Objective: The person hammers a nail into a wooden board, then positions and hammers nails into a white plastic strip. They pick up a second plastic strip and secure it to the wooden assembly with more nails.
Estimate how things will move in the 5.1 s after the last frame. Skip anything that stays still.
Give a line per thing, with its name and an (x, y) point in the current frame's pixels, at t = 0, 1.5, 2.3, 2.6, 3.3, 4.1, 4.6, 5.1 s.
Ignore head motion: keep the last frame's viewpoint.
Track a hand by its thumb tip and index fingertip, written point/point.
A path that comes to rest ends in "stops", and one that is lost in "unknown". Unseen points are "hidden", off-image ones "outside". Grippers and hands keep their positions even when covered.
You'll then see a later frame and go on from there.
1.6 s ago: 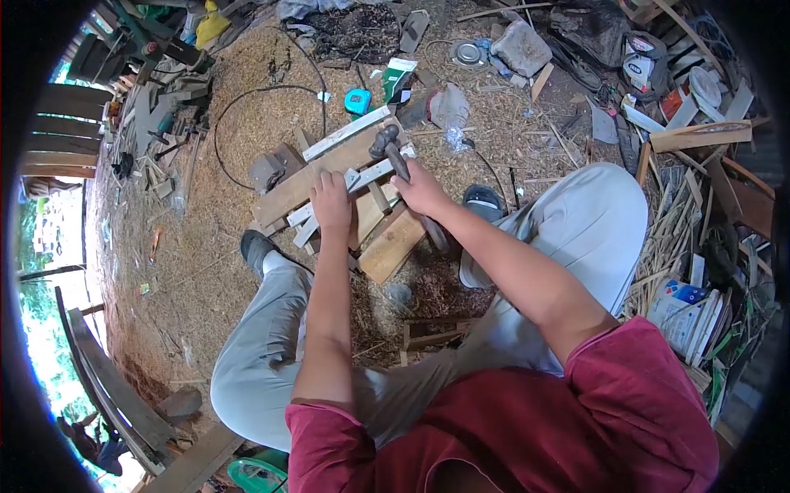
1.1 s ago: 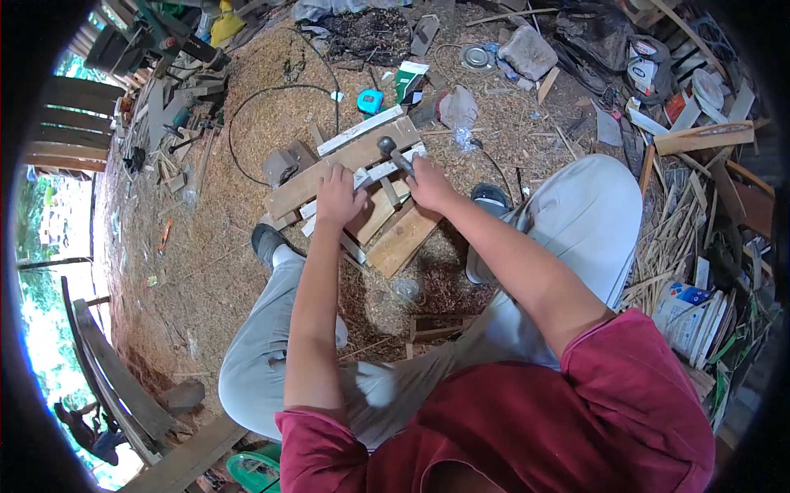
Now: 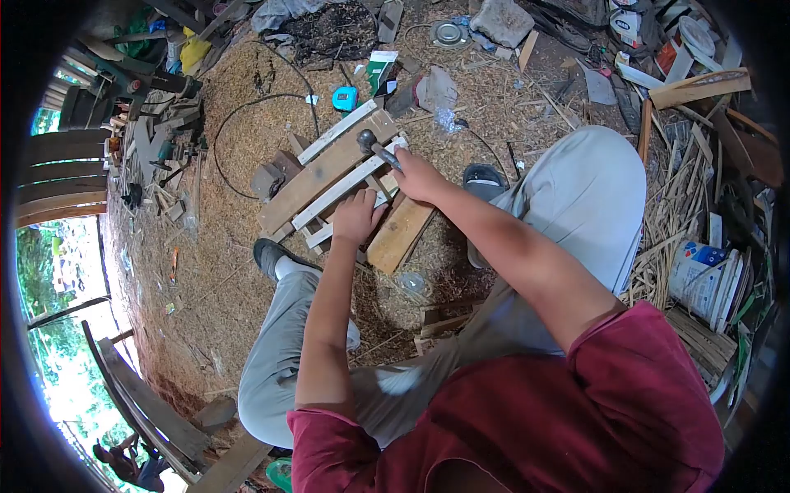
ball-peen hammer: (397, 166) (400, 169) (396, 187) stops
right hand: (394, 173)/(398, 153) (397, 175)/(398, 148) (386, 193)/(393, 182) (381, 198)/(387, 181) stops

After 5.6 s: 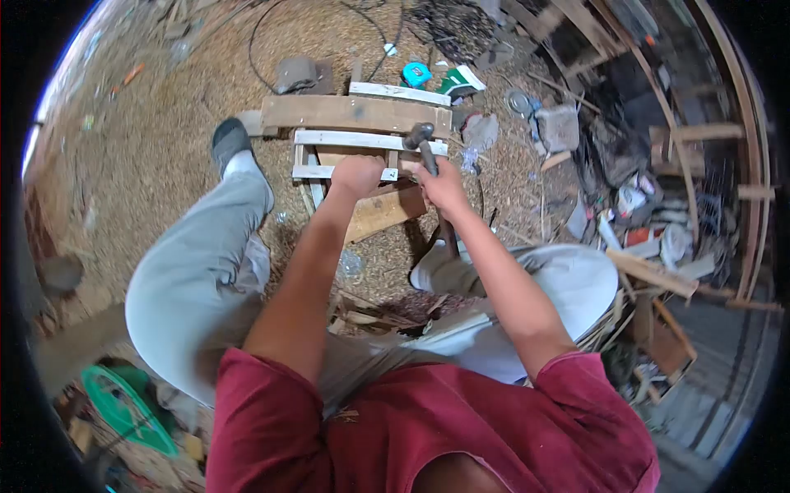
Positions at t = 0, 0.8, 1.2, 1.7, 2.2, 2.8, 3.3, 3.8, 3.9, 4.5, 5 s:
ball-peen hammer: (433, 175) (435, 176) (436, 178) (437, 183) (444, 189) (481, 195) (572, 185) (654, 263) (652, 270) (444, 226) (420, 234)
white wooden strip: (346, 173) (342, 171) (343, 172) (345, 172) (348, 168) (364, 184) (449, 204) (609, 270) (567, 214) (356, 217) (350, 214)
left hand: (374, 173)/(371, 171) (371, 174)/(371, 173) (372, 178)/(372, 177) (374, 180)/(372, 177) (379, 178)/(376, 176) (391, 189)/(379, 194) (488, 240)/(468, 207) (616, 296)/(620, 218) (579, 235)/(573, 163) (362, 221)/(350, 213) (357, 225)/(340, 204)
right hand: (417, 167)/(421, 170) (414, 163)/(417, 163) (416, 162)/(417, 154) (416, 166)/(419, 161) (425, 166)/(427, 150) (474, 164)/(466, 162) (589, 153)/(572, 122) (690, 244)/(676, 201) (688, 246)/(676, 217) (435, 213)/(440, 206) (406, 227)/(412, 225)

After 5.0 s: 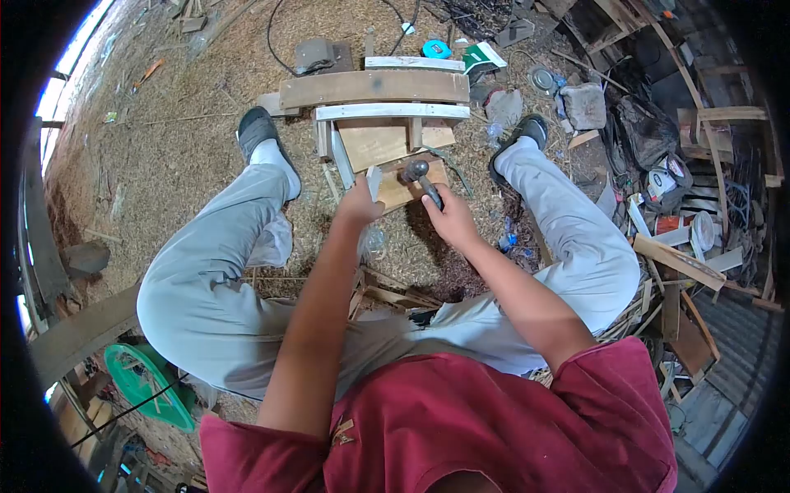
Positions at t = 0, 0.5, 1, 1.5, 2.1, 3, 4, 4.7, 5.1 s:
ball-peen hammer: (439, 206) (438, 187) (443, 187) (442, 185) (433, 196) (421, 212) (436, 196) (448, 196) (456, 202)
white wooden strip: (372, 189) (369, 187) (364, 162) (362, 166) (342, 166) (343, 180) (364, 193) (375, 196) (391, 189)
left hand: (378, 199)/(361, 179) (363, 173)/(383, 178) (379, 169)/(371, 169) (354, 141)/(352, 140) (337, 143)/(338, 147) (340, 159)/(345, 167) (350, 183)/(338, 210) (385, 201)/(370, 185) (402, 193)/(395, 168)
right hand: (425, 199)/(431, 197) (424, 173)/(432, 177) (432, 176)/(436, 176) (432, 171)/(437, 173) (419, 181)/(421, 189) (409, 188)/(414, 193) (423, 177)/(428, 184) (437, 176)/(439, 181) (444, 185)/(449, 186)

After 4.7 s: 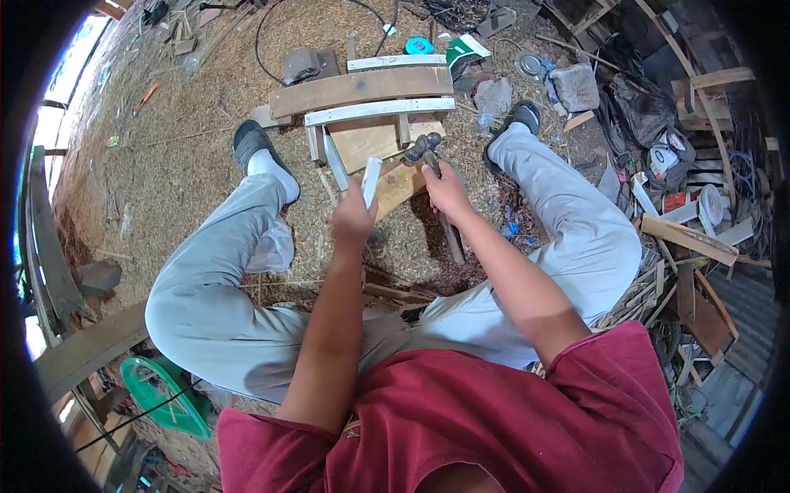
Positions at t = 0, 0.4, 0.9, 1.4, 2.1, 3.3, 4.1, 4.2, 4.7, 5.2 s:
ball-peen hammer: (438, 187) (448, 193) (449, 195) (441, 196) (440, 198) (455, 190) (466, 184) (467, 184) (466, 188) (492, 157)
white wooden strip: (367, 194) (382, 186) (385, 187) (390, 185) (388, 184) (389, 178) (384, 176) (385, 175) (391, 171) (439, 151)
left hand: (377, 198)/(361, 183) (393, 189)/(385, 165) (402, 177)/(383, 153) (394, 175)/(386, 153) (392, 174)/(385, 152) (396, 175)/(385, 157) (378, 178)/(374, 173) (377, 179)/(375, 172) (382, 174)/(382, 168) (428, 155)/(432, 145)
right hand: (425, 168)/(429, 173) (435, 177)/(440, 178) (437, 182)/(447, 188) (429, 189)/(441, 188) (431, 192)/(442, 192) (447, 180)/(450, 184) (459, 166)/(454, 174) (460, 166)/(455, 174) (458, 170)/(456, 177) (468, 148)/(474, 144)

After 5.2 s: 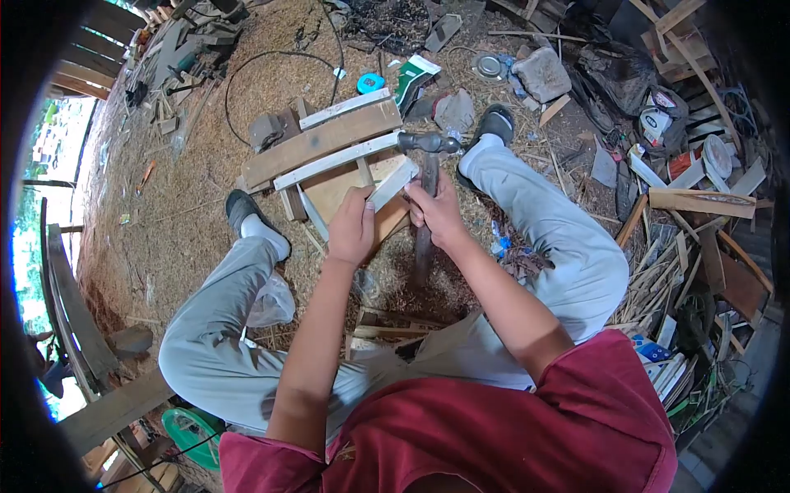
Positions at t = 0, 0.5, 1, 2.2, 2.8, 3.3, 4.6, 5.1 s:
ball-peen hammer: (428, 191) (469, 166) (466, 171) (411, 198) stops
white wooden strip: (380, 196) (406, 172) (400, 182) (449, 131) (563, 167) (541, 145) (189, 208) (206, 216)
left hand: (369, 203)/(373, 192) (387, 187)/(391, 170) (389, 193)/(389, 175) (445, 119)/(446, 113) (583, 162)/(561, 137) (563, 139)/(538, 114) (171, 216)/(185, 157) (187, 231)/(209, 177)
right hand: (407, 185)/(416, 179) (437, 157)/(464, 143) (423, 183)/(457, 151) (668, 165)/(656, 148) (590, 319)/(588, 312) (533, 302)/(525, 297) (737, 312)/(667, 246) (241, 118)/(248, 98)

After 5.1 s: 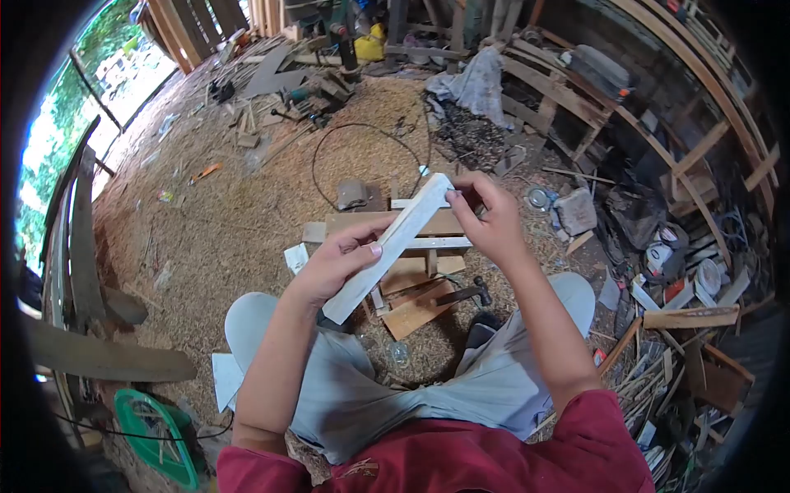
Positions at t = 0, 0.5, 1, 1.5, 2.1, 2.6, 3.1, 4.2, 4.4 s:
white wooden strip: (389, 246) (349, 185) (319, 210) (341, 221) (346, 239) (349, 234) (340, 230) (329, 240) (332, 239)
left hand: (381, 250)/(394, 220) (329, 211)/(354, 190) (300, 193)/(322, 196) (326, 199)/(344, 205) (331, 213)/(349, 220) (339, 207)/(361, 214) (322, 201)/(348, 208) (299, 220)/(336, 203) (302, 223)/(342, 206)
right hand: (449, 197)/(453, 186) (405, 209)/(406, 226) (373, 260)/(375, 266) (373, 283)/(379, 259) (369, 291)/(386, 282) (384, 298)/(386, 291) (381, 296)/(385, 291) (364, 305)/(371, 306) (363, 305)/(378, 308)

